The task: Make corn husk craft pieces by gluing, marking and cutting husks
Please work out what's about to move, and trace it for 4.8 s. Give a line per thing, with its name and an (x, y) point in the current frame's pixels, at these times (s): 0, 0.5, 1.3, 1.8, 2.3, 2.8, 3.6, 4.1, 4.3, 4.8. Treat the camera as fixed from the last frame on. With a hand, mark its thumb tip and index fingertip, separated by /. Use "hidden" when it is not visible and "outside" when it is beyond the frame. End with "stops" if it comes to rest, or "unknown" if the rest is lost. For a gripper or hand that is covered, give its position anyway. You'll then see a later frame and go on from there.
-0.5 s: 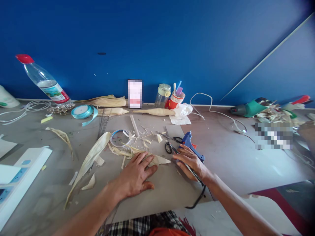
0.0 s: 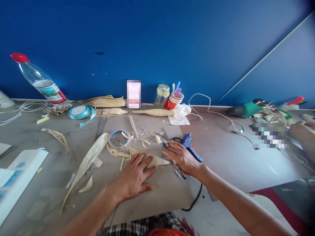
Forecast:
black and clear pen: (175, 162) (198, 157) (202, 143) (190, 145) (171, 148) (174, 152) (172, 153) (171, 162) (173, 157) (172, 155)
blue hot glue gun: (188, 144) (187, 144) (184, 136) (173, 138) stops
left hand: (152, 189)/(155, 168) (154, 190)/(155, 168) (153, 189)/(156, 167) (153, 189)/(156, 167) (153, 188)/(156, 167) (152, 188)/(156, 168) (142, 188)/(155, 175) (142, 188)/(155, 177) (141, 186)/(149, 178) (141, 180)/(151, 169)
right hand: (169, 157)/(161, 153) (190, 158)/(192, 145) (197, 141)/(191, 136) (185, 146)/(180, 138) (170, 143)/(159, 141) (164, 154)/(163, 150) (161, 154)/(157, 156) (158, 162)/(150, 158) (161, 159)/(153, 156) (160, 157)/(154, 158)

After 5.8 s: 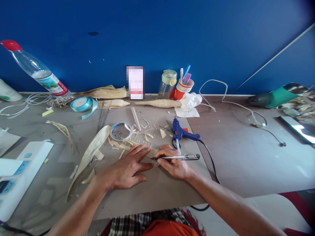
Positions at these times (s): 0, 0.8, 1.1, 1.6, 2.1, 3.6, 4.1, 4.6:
right hand: (159, 159)/(157, 160) (159, 159)/(155, 159) (157, 161)/(155, 162) (157, 162)/(156, 162) (156, 162)/(155, 162) (158, 162)/(157, 164) (161, 162)/(161, 165) (163, 162)/(163, 164)

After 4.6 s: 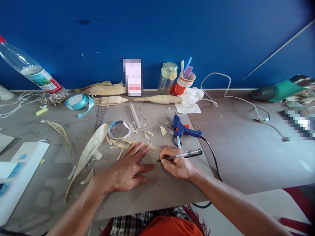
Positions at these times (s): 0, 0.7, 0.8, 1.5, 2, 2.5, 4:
black and clear pen: (181, 156) (181, 155) (185, 152) (174, 158) (174, 159) (173, 159) (176, 157)
right hand: (164, 161)/(164, 163) (165, 161)/(166, 164) (166, 157)/(165, 159) (157, 159)/(154, 158) (156, 160)/(154, 159) (155, 160)/(153, 160) (160, 160)/(157, 160)

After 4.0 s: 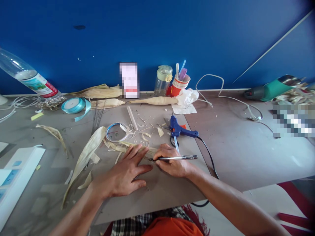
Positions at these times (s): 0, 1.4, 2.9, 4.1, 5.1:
right hand: (157, 161)/(155, 162) (163, 161)/(163, 163) (156, 159)/(154, 159) (158, 159)/(156, 160) (162, 159)/(160, 161)

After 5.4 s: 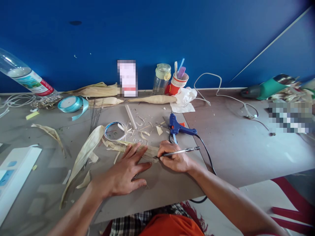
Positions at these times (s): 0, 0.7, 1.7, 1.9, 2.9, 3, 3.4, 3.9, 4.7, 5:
black and clear pen: (177, 152) (178, 148) (170, 154) (170, 154) (172, 152) (173, 152) (176, 151) (178, 149) (175, 149) (173, 151)
right hand: (161, 158)/(161, 160) (162, 154)/(160, 155) (155, 156)/(152, 156) (155, 157)/(152, 156) (158, 155)/(154, 156) (159, 155)/(155, 156) (161, 155)/(158, 157) (163, 155)/(162, 157) (159, 153)/(157, 153) (158, 153)/(155, 154)

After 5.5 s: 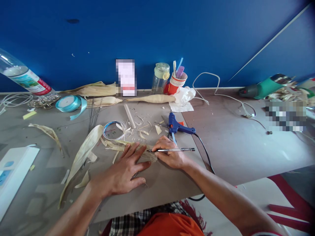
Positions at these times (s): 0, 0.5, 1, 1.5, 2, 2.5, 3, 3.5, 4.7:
black and clear pen: (171, 150) (171, 150) (171, 150) (172, 150) (174, 148) (177, 146) (178, 145) (173, 148) (172, 149)
right hand: (157, 153)/(153, 153) (156, 152)/(153, 153) (157, 152)/(152, 153) (157, 152)/(153, 153) (159, 152)/(157, 154) (162, 152)/(160, 154) (163, 152)/(163, 154) (157, 152)/(154, 152) (157, 152)/(153, 153)

